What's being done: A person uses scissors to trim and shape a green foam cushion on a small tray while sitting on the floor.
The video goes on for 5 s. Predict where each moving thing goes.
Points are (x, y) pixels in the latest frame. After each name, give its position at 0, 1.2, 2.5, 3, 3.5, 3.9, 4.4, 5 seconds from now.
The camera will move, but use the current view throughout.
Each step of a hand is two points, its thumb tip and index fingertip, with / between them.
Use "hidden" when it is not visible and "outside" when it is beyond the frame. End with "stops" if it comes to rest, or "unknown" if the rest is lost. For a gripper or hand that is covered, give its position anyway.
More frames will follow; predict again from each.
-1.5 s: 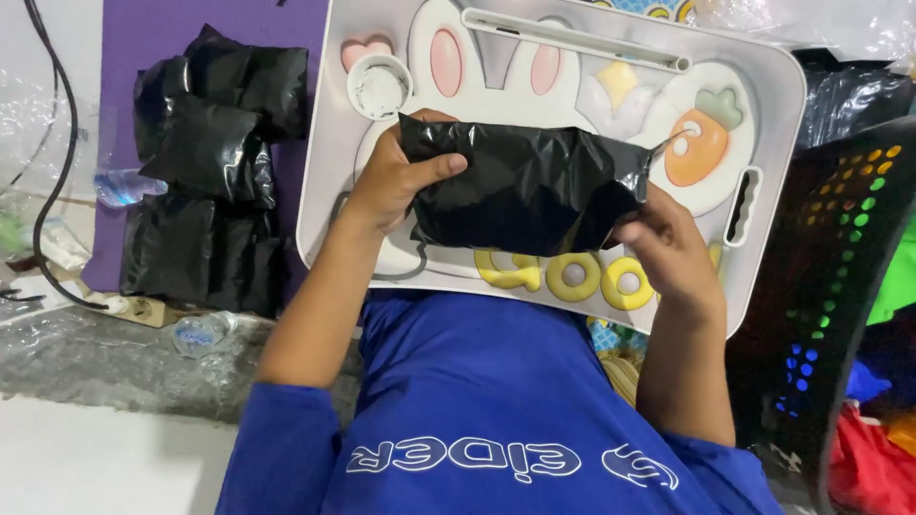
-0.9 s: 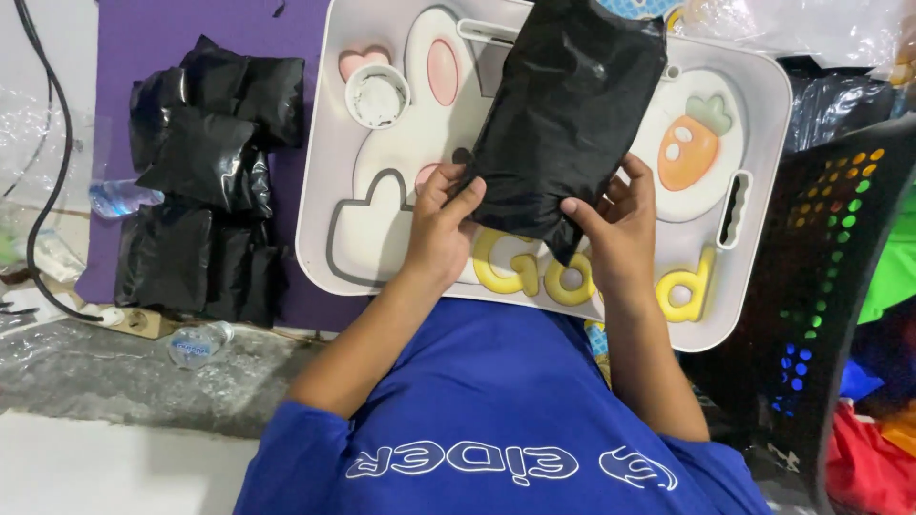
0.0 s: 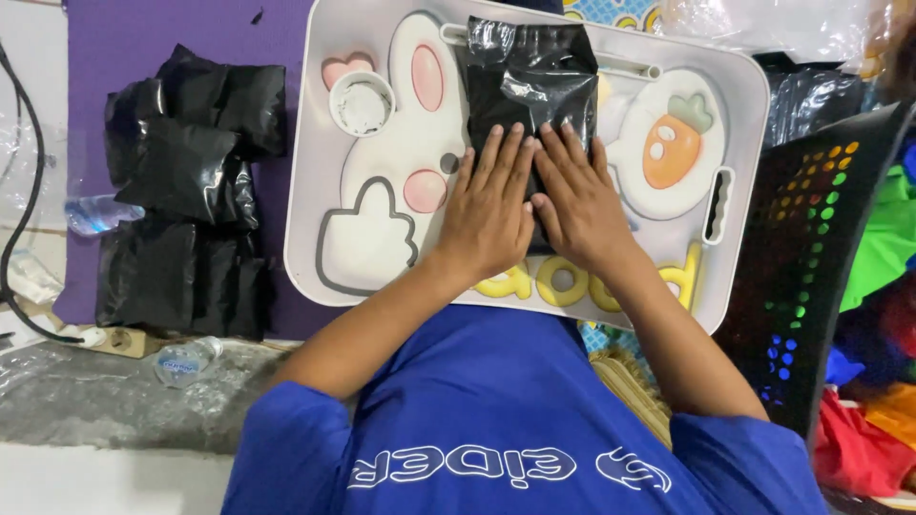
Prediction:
black plastic mailer package: (530, 122) (527, 137) (528, 151) (526, 150) (528, 147) (529, 145) (532, 144) (532, 157)
left hand: (525, 205)/(530, 138) (550, 210)/(526, 139) (505, 194)/(515, 130) (511, 161)/(498, 101) (514, 163)/(499, 100) (513, 165)/(499, 106) (528, 165)/(519, 105) (560, 242)/(546, 160)
right hand: (530, 196)/(533, 145) (530, 215)/(528, 156) (551, 199)/(545, 146) (519, 167)/(544, 106) (521, 185)/(543, 122) (506, 237)/(523, 167) (508, 234)/(523, 172) (579, 138)/(574, 87)

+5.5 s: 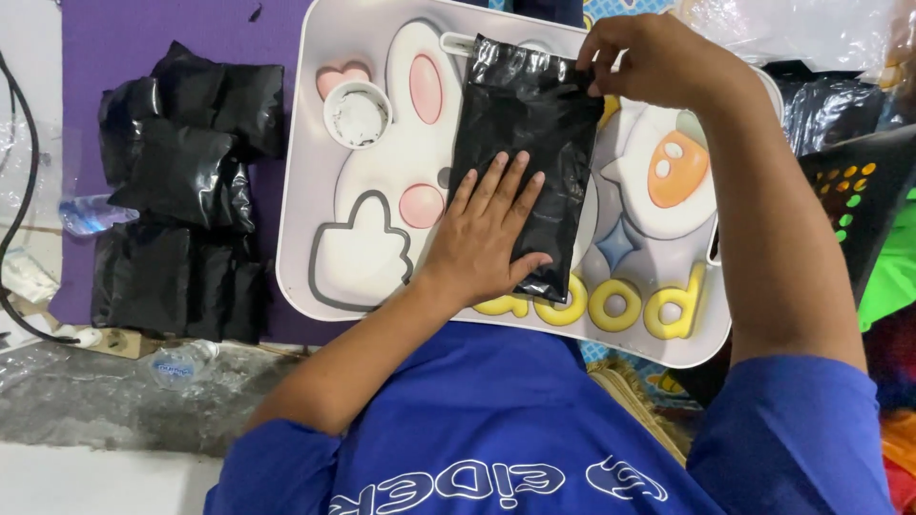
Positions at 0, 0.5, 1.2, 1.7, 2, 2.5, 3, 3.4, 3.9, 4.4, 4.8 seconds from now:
black plastic mailer package: (525, 166) (529, 165) (522, 164) (519, 166) (521, 156) (525, 161) (521, 164) (521, 164) (524, 146) (536, 113) (529, 122)
left hand: (547, 254)/(536, 172) (546, 254)/(534, 173) (545, 252)/(531, 172) (539, 239)/(529, 168) (524, 238)/(527, 164) (522, 245)/(524, 174) (461, 295)/(494, 180) (458, 271)/(489, 199) (464, 190)/(472, 170) (475, 124)/(462, 110) (479, 124)/(457, 103)
right hand: (602, 89)/(588, 64) (617, 71)/(622, 43) (600, 92)/(613, 58) (579, 134)/(580, 96) (516, 273)/(526, 191) (524, 306)/(527, 212) (553, 269)/(529, 222) (540, 291)/(530, 223) (571, 214)/(566, 180) (570, 149)/(585, 136) (563, 154)/(605, 120)

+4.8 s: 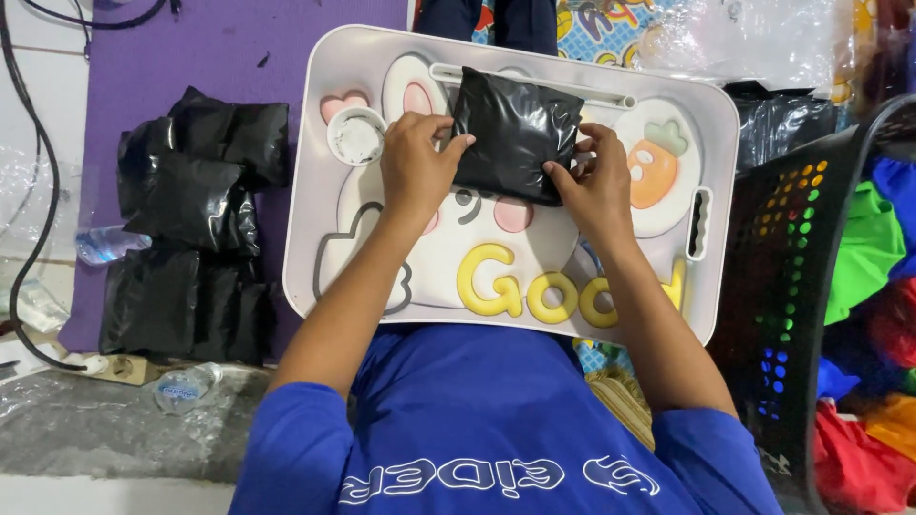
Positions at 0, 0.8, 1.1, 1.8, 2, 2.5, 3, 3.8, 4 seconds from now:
black plastic mailer package: (515, 137) (520, 137) (519, 138) (518, 137) (515, 132) (505, 131) (412, 139) (252, 141) (276, 146)
left hand: (469, 141)/(449, 124) (512, 140)/(521, 89) (513, 140)/(518, 91) (512, 138)/(520, 90) (488, 121)/(478, 77) (481, 142)/(459, 149) (393, 159)/(376, 148) (164, 197)/(140, 164) (162, 191)/(141, 170)
right hand: (548, 166)/(583, 133) (518, 150)/(535, 96) (518, 148)/(533, 99) (519, 145)/(533, 98) (522, 145)/(534, 99) (523, 148)/(530, 105) (517, 157)/(537, 98) (514, 197)/(529, 155) (518, 201)/(530, 161)

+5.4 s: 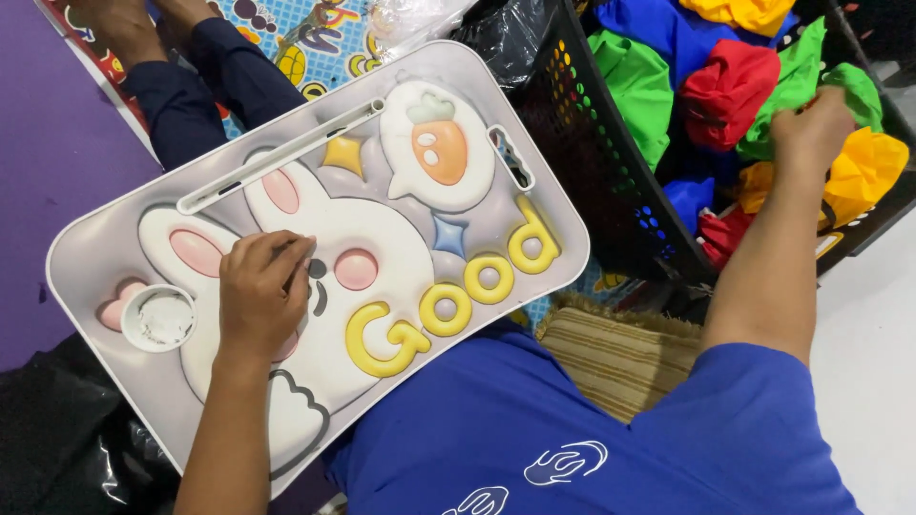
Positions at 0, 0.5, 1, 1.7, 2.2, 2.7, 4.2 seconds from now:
green fabric cover with black trim: (801, 89) (739, 95) (482, 119) (304, 185) (315, 181) (345, 251) (300, 261)
left hand: (303, 262)/(311, 240) (304, 261)/(316, 247) (364, 261)/(274, 164) (127, 255)/(60, 270) (225, 240)/(190, 222) (298, 231)/(312, 240) (268, 249)/(265, 241)

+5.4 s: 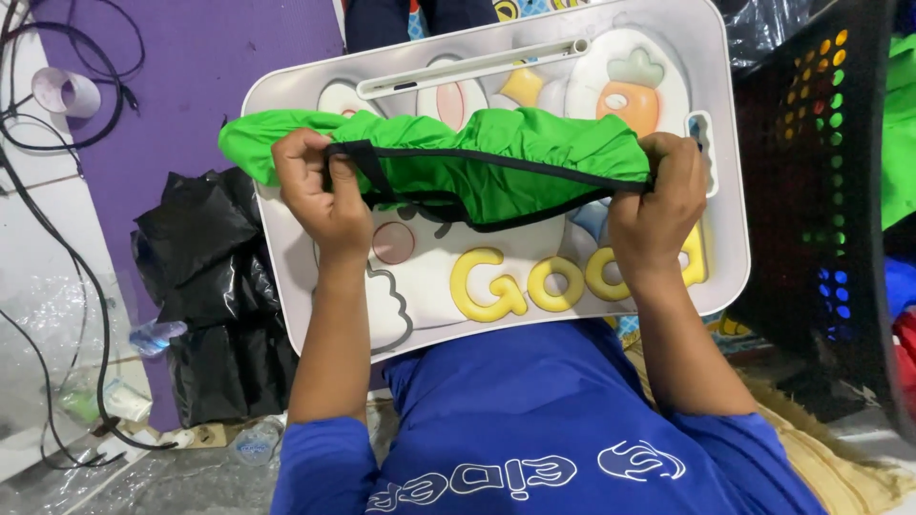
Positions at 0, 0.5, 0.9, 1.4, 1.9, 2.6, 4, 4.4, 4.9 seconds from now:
green fabric cover with black trim: (465, 160) (496, 143) (526, 160) (539, 179) (513, 169) (443, 171) (411, 180) (411, 179) (392, 175)
pink-handled scissors: hidden hidden hidden hidden hidden hidden (858, 107) (761, 137) (591, 166)
left hand: (338, 145)/(328, 142) (488, 149)/(475, 145) (551, 176)/(571, 143) (594, 211)/(605, 140) (526, 145)/(534, 113) (466, 101)/(454, 70) (419, 115)/(437, 113) (431, 124)/(436, 123) (423, 121)/(424, 109)
right hand: (639, 157)/(638, 146) (518, 230)/(556, 181) (599, 170)/(615, 142) (603, 142)/(610, 136) (826, 160)/(783, 151) (758, 195)/(741, 186) (825, 177)/(844, 162) (677, 223)/(722, 179) (594, 243)/(617, 213)

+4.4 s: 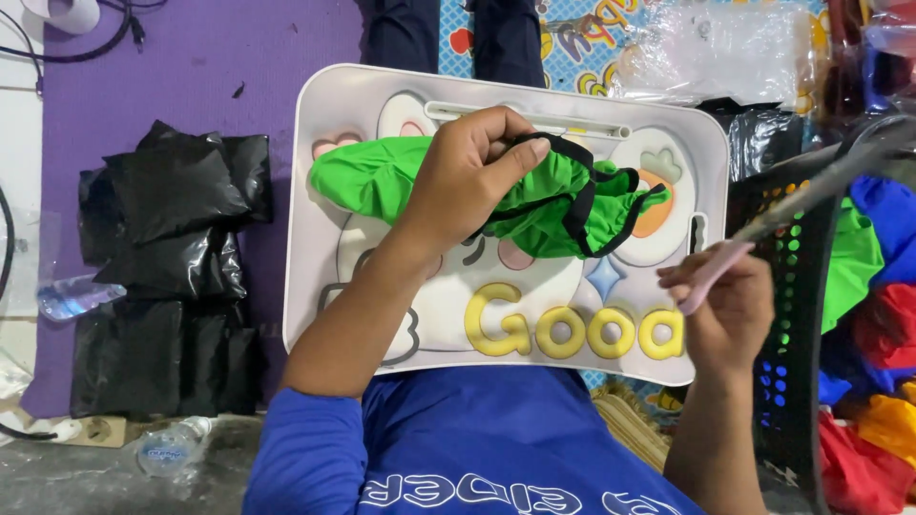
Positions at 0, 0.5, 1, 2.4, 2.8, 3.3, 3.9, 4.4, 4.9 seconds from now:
green fabric cover with black trim: (504, 193) (501, 183) (502, 181) (495, 186) (498, 191) (504, 193) (491, 192) (500, 184) (470, 149)
pink-handled scissors: (747, 237) (615, 230) (613, 234) (635, 244) (747, 189) (709, 83) (677, 55) (711, 42) (565, 110)
left hand: (542, 152)/(543, 153) (553, 146)/(552, 138) (557, 150)/(561, 141) (551, 152)/(565, 137) (572, 187)/(580, 178) (580, 170)/(550, 162) (551, 157)/(557, 121) (522, 145)/(531, 119) (456, 87)/(448, 70)
right hand: (674, 290)/(712, 264) (604, 295)/(630, 272) (583, 304)/(622, 281) (589, 320)/(628, 284) (617, 232)/(682, 203) (589, 151)/(631, 138) (576, 119)/(610, 108) (617, 105)/(644, 93) (547, 208)/(590, 174)

